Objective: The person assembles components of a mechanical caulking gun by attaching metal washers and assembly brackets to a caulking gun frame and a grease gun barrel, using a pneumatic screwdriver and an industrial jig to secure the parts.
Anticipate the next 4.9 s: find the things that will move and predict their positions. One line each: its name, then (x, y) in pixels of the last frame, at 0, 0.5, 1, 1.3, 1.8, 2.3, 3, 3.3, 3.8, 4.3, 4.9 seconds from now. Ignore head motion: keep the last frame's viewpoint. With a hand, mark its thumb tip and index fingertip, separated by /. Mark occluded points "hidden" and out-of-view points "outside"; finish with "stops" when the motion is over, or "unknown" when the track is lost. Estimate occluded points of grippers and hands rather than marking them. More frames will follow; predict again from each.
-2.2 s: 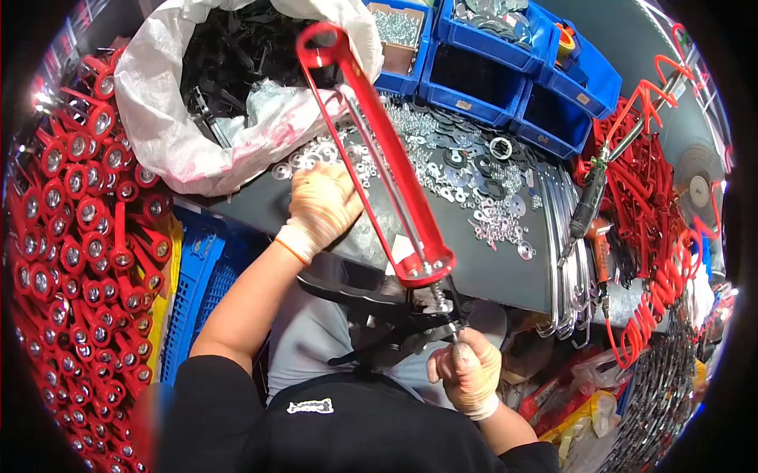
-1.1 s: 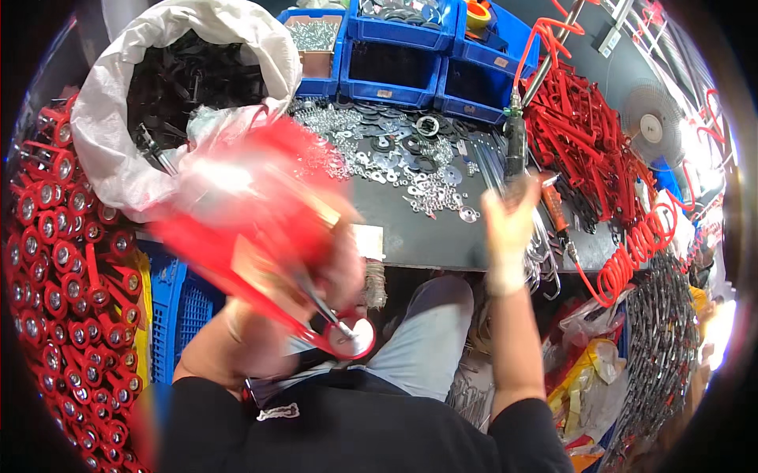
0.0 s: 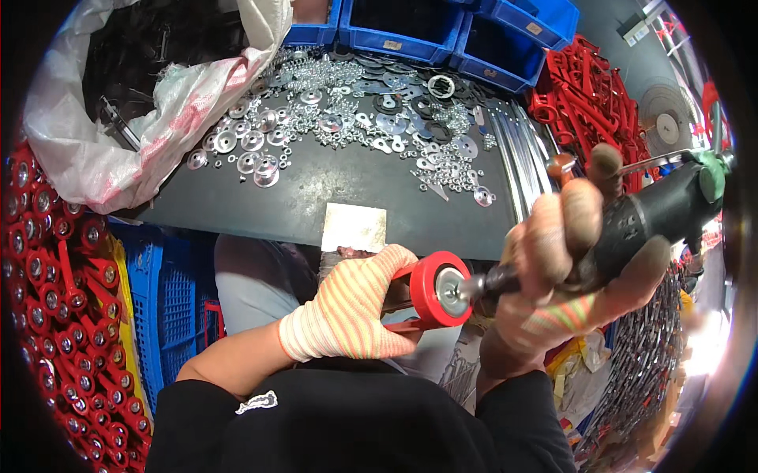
red caulking gun with black handle: (412, 296) (408, 289) (410, 291) (415, 300) (411, 294) (318, 317) hidden hidden hidden hidden hidden
black pneumatic screwdriver: (616, 234) (638, 289) (608, 202) (504, 136) (619, 254) (601, 188) (554, 137) stops
black caulking gun handle: hidden hidden hidden hidden hidden hidden hidden (165, 119) (235, 187) (316, 148) (304, 159)
shiny round plunger washer: (451, 290) (450, 275) (453, 278) (455, 294) (450, 284) (343, 297) hidden hidden hidden hidden hidden
left hand: (416, 326)/(418, 272) (415, 320)/(416, 270) (417, 320)/(415, 267) (417, 331)/(418, 276) (418, 325)/(417, 274) (323, 358)/(335, 294) (108, 112)/(98, 112) (129, 93)/(162, 58) (210, 158)/(229, 144) (329, 137)/(326, 118) (318, 151)/(316, 140)
right hand: (673, 257)/(592, 130) (638, 300)/(589, 180) (643, 190)/(572, 114) (498, 152)/(483, 119) (688, 291)/(618, 145) (625, 172)/(573, 150) (540, 167)/(564, 139) (378, 102)/(376, 88) (449, 108)/(447, 96) (358, 127)/(356, 116) (361, 119)/(363, 127)

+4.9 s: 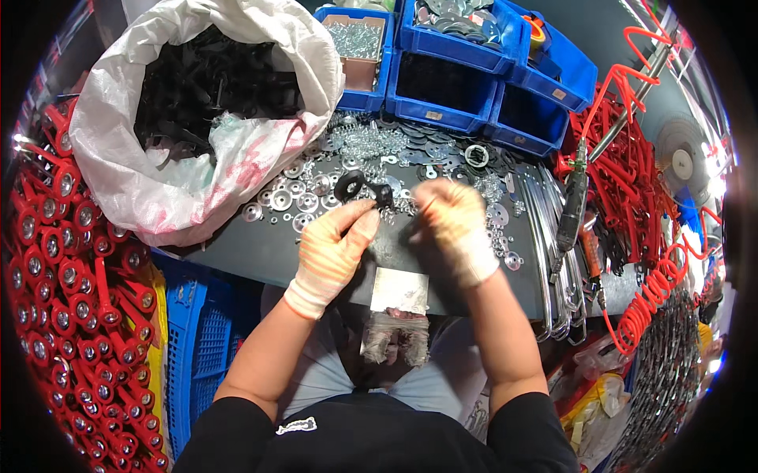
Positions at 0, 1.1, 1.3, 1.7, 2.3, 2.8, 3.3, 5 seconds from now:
black caulking gun handle: (361, 225) (353, 227) (346, 231) (374, 260) (374, 255) (372, 260) (396, 275) (340, 337)
small metal release plate: hidden hidden hidden hidden hidden (405, 250) (414, 263) (377, 307)
left hand: (375, 220)/(371, 208) (353, 188)/(353, 178) (346, 205)/(349, 195) (386, 238)/(384, 214) (381, 241)/(378, 228) (381, 227)/(386, 225) (423, 286)/(415, 245) (371, 327)/(386, 281)
right hand: (412, 191)/(412, 197) (453, 219)/(462, 196) (428, 240)/(424, 229) (412, 243)/(408, 230) (407, 235)/(401, 231) (412, 246)/(416, 210) (438, 244)/(438, 210) (440, 282)/(433, 272)

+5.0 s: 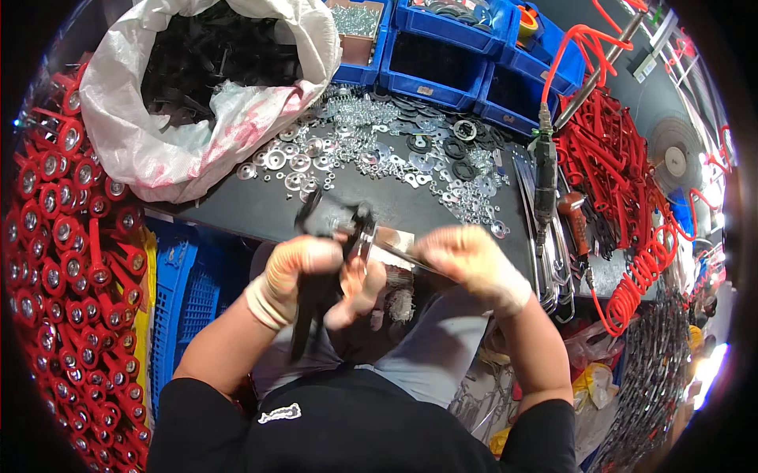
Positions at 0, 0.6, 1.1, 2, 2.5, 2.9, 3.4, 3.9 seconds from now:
black caulking gun handle: (322, 266) (356, 343) (417, 360) (387, 329) (376, 366) stops
black plastic ring: hidden (472, 168) (472, 168) (472, 168) (466, 152) (462, 143) (457, 179) (454, 274)
left hand: (355, 268)/(372, 227) (392, 290)/(432, 285) (438, 334)/(455, 287) (367, 301)/(378, 291) (369, 121)/(364, 112) (364, 144)/(368, 132) (382, 124)/(388, 104) (397, 319)/(414, 307)
right hand: (426, 240)/(420, 233) (465, 173)/(458, 156) (451, 321)/(462, 301) (362, 418)/(355, 391) (418, 152)/(426, 136) (469, 135)/(472, 136) (471, 180)/(465, 181) (470, 272)/(466, 275)

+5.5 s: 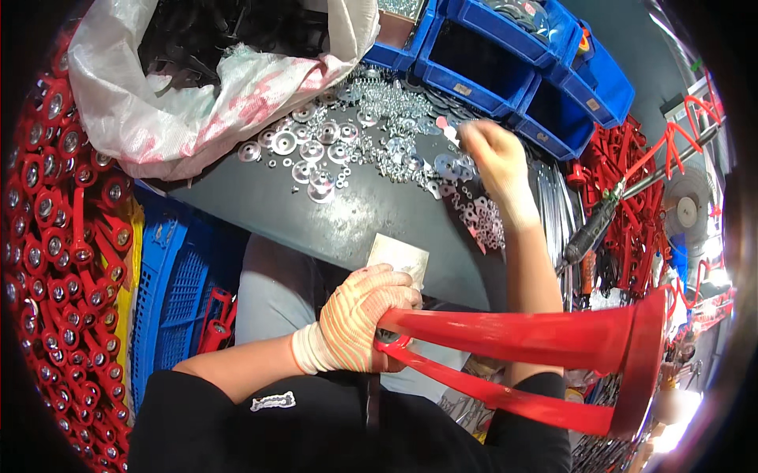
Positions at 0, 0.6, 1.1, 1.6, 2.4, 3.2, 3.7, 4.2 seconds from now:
orange pneumatic screwdriver: (587, 272) (587, 272) (587, 272) (587, 272) (587, 272) (604, 289) (614, 300) (589, 305)
red caulking gun frame: (521, 355) (522, 336) (521, 331) (518, 335) (531, 306) (523, 309) stops
flat metal disc with holes: hidden hidden (443, 117) (437, 125) (407, 326) (392, 325) stops
left hand: (400, 350)/(420, 305) (409, 344)/(417, 297) (404, 334)/(413, 300) (405, 345)/(413, 299) (407, 347)/(411, 295) (373, 285)/(388, 230) (411, 185)/(424, 171) (410, 196)/(405, 178)
right hand: (469, 128)/(460, 138) (442, 109)/(446, 98) (447, 133)/(450, 118) (434, 125)/(437, 119) (429, 314)/(418, 299) (595, 259)/(601, 256) (632, 274)/(622, 271) (574, 333)/(555, 290)

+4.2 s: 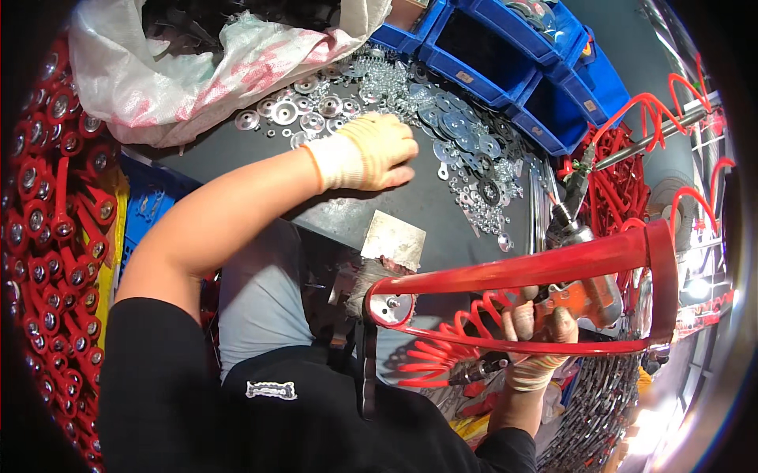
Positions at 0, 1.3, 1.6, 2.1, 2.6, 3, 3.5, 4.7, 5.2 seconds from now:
orange pneumatic screwdriver: (586, 290) (528, 306) (519, 305) (518, 302) (507, 299) (512, 305) (523, 314) (517, 336) (533, 339)
red caulking gun frame: (527, 293) (527, 293) (527, 293) (527, 293) (527, 293) (527, 293) (527, 293) (510, 300) (517, 316)
left hand: (406, 176)/(402, 158) (461, 164)/(459, 160) (450, 163)/(447, 161) (456, 151)/(458, 146) (420, 141)/(423, 135) (470, 163)/(477, 158) (411, 190)/(429, 188) (390, 352)/(389, 309) (395, 341)/(403, 312)
right hand: (568, 318)/(550, 276) (476, 330)/(487, 284) (468, 329)/(479, 284) (470, 321)/(475, 283) (465, 316)/(469, 280) (468, 328)/(476, 280) (487, 341)/(466, 285) (502, 372)/(488, 327) (565, 402)/(557, 353)

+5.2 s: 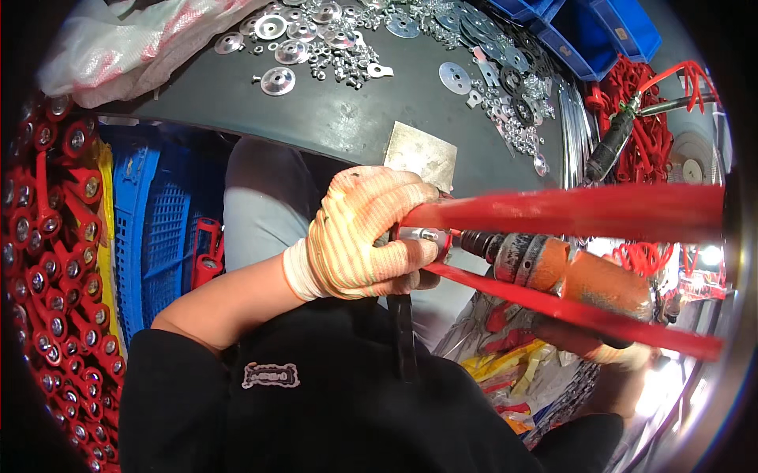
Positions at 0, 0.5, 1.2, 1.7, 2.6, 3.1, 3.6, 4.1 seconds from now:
orange pneumatic screwdriver: (568, 274) (599, 261) (579, 246) (583, 284) (610, 235) (600, 189) stops
black caulking gun handle: (402, 322) (402, 322) (402, 322) (402, 322) (402, 322) (246, 335) (374, 230) (377, 220)
red caulking gun frame: (563, 248) (576, 222) (576, 222) (576, 222) (577, 216) hidden (395, 10) (414, 34)
flat metal disc with holes: (423, 240) (423, 240) (423, 240) (423, 240) (423, 240) (435, 211) (447, 181) (441, 174)
steel plunger rod: hidden hidden hidden hidden hidden (392, 333) (408, 77) (410, 86)
small metal release plate: hidden hidden hidden hidden hidden (318, 328) (435, 279) (430, 262)
left hand: (418, 282)/(426, 247) (391, 168)/(387, 134) (403, 117)/(432, 114) (436, 127)/(450, 133) (426, 264)/(441, 193) (163, 292)/(169, 93) (332, 51)/(301, 39) (340, 53)/(327, 40)
right hand: (602, 351)/(591, 291) (636, 323)/(629, 280) (489, 317)/(515, 237) (571, 266)/(520, 236) (611, 292)/(601, 214) (511, 270)/(508, 236) (453, 310)/(435, 273) (450, 287)/(433, 262)

